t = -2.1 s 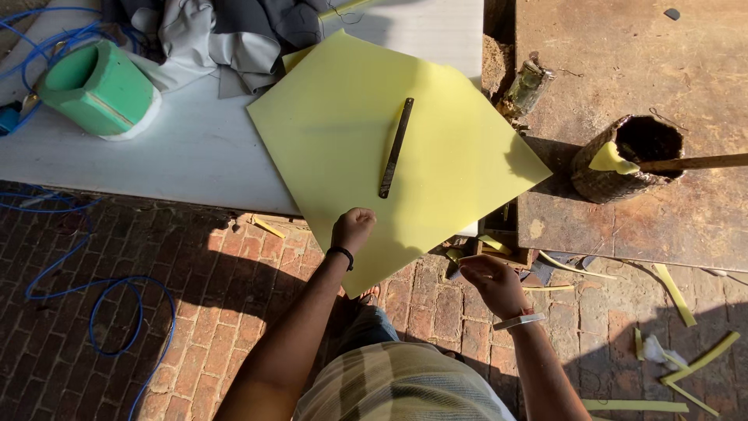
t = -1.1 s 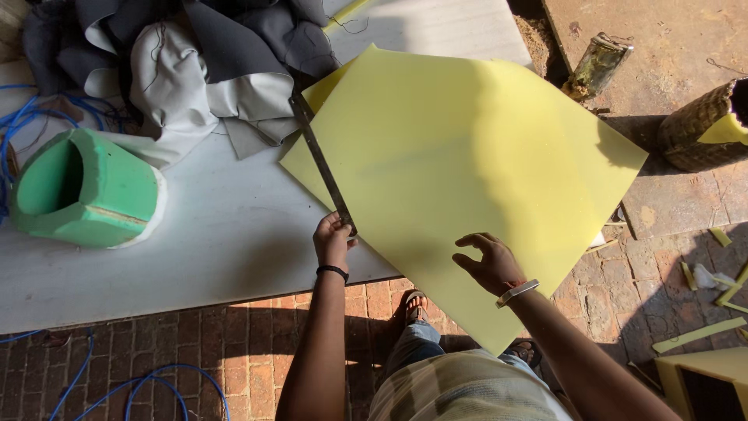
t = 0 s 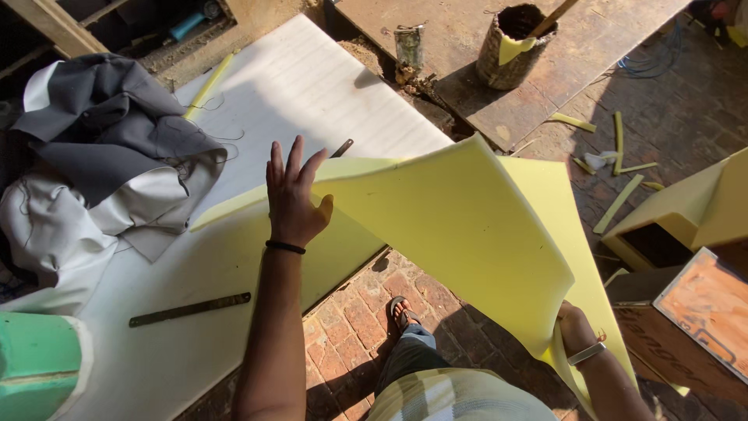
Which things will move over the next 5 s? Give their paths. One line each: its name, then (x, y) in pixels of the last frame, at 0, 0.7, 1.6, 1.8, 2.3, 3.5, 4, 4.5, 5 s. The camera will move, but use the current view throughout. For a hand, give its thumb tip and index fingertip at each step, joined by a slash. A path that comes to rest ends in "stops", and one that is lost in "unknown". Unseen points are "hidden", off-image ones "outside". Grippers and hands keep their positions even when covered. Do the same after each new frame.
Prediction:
large yellow foam sheet: (450, 228) outside (678, 369) (711, 366) (723, 340) outside outside (739, 341) (730, 343)
left hand: (327, 199)/(320, 159) outside/(663, 418) (693, 344)/(692, 321) (716, 334)/(708, 315) (723, 304)/(716, 291) (725, 302)/(727, 296) (730, 292)/(732, 286) (717, 297)/(715, 292) (703, 295)/(697, 291)
right hand: (544, 302)/(526, 298) outside outside outside outside outside outside outside outside

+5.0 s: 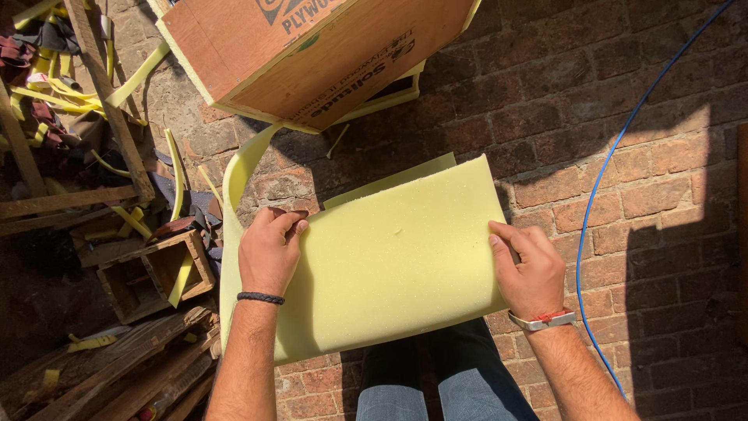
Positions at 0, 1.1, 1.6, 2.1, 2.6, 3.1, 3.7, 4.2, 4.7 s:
large yellow foam sheet: (351, 271) (395, 275) (407, 281) (353, 265) (275, 265) (211, 276) (228, 278) (233, 287) (278, 288)
left hand: (304, 222)/(300, 218) (453, 243)/(436, 195) (465, 244)/(451, 195) (418, 230)/(418, 189) (214, 252)/(199, 258) (174, 299)/(176, 286) (192, 279)/(154, 265) (339, 265)/(299, 227) (364, 287)/(321, 258)
right hand: (496, 237)/(495, 223) (511, 303)/(536, 286) (512, 301)/(529, 288) (433, 225)/(434, 195) (323, 237)/(310, 205) (313, 241)/(301, 215) (285, 272)/(276, 225) (360, 253)/(361, 205) (426, 242)/(448, 190)

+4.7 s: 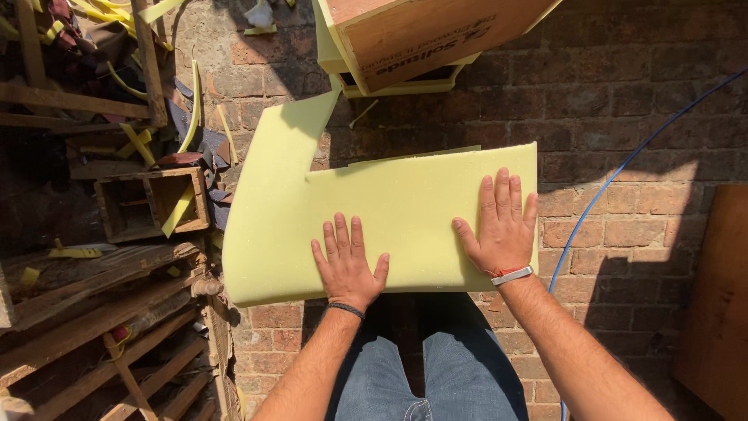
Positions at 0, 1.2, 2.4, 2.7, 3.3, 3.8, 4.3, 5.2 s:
large yellow foam sheet: (362, 222) hidden hidden hidden hidden hidden (285, 271) (306, 249)
wide dark hacksaw blade: hidden outside outside outside outside outside (206, 266) (261, 221)
left hand: (384, 254)/(353, 218) outside outside outside outside (237, 375)/(253, 344) (263, 224)/(253, 206) (254, 227)/(257, 230)
right hand: (456, 224)/(488, 181) outside outside outside outside (304, 372)/(312, 361) (312, 275)/(327, 247) (332, 242)/(342, 227)

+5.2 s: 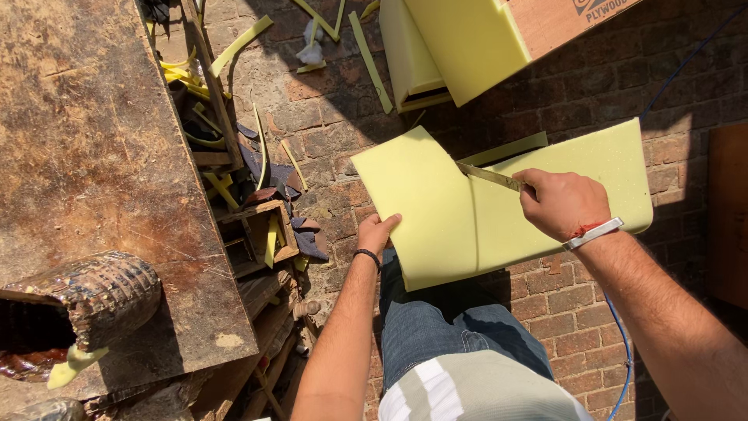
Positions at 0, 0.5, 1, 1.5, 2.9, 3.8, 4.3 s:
large yellow foam sheet: (479, 210) (487, 215) (495, 213) (509, 228) (492, 273) (494, 266) (482, 304)
wide dark hacksaw blade: (496, 178) (508, 186) (517, 224) (529, 262) (517, 293) (586, 290) (637, 266)
left hand: (399, 213)/(397, 217) (397, 212)/(392, 215) (404, 240)/(400, 238) (408, 261)/(400, 259) (415, 289)/(410, 290) (410, 309)/(403, 310) (426, 357)/(421, 374)
right hand: (526, 191)/(519, 181) (532, 197)/(526, 188) (528, 231)/(522, 222) (527, 244)/(521, 234) (511, 239)/(504, 233) (558, 213)/(545, 213) (570, 200)/(556, 205)

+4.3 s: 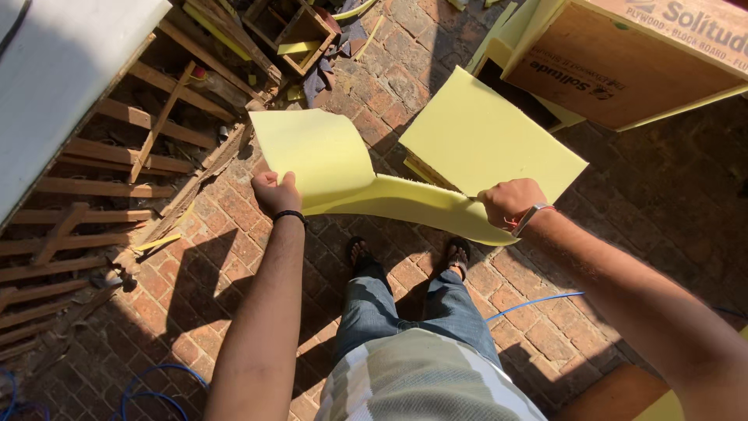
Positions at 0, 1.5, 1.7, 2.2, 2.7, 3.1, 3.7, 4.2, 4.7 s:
large yellow foam sheet: (362, 181) (240, 190) (174, 118) outside outside stops
wide dark hacksaw blade: (477, 199) (355, 198) (267, 129) outside outside outside (358, 189) (422, 127) (445, 101)
left hand: (290, 169)/(273, 171) (121, 194)/(115, 205) outside outside outside outside (277, 88)/(290, 89) (348, 79)/(355, 84) (421, 98)/(422, 105)
right hand: (492, 197)/(480, 199) (396, 189)/(385, 183) (321, 138)/(311, 126) (104, 32)/(86, 5) outside (225, 14)/outside (362, 241)/(368, 229) (425, 144)/(432, 137) (454, 102)/(455, 104)

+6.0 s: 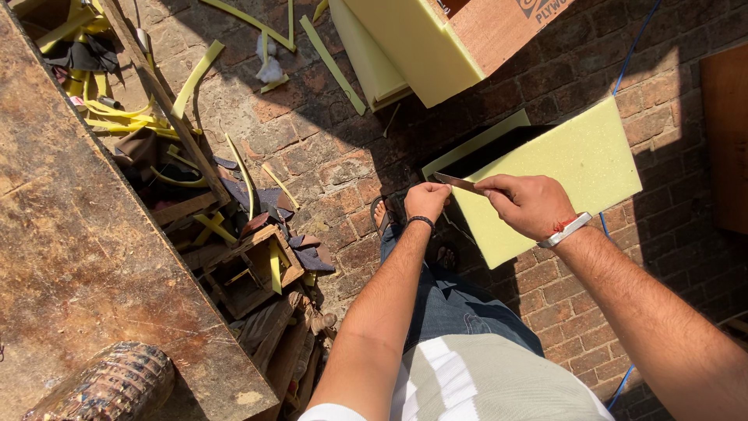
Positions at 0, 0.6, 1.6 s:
wide dark hacksaw blade: (462, 185) (452, 181) (508, 183)
left hand: (449, 185)/(448, 190) (450, 186)/(449, 192) (406, 179)/(412, 203)
right hand: (491, 191)/(480, 186) (472, 191)/(465, 186) (546, 206)/(537, 193)

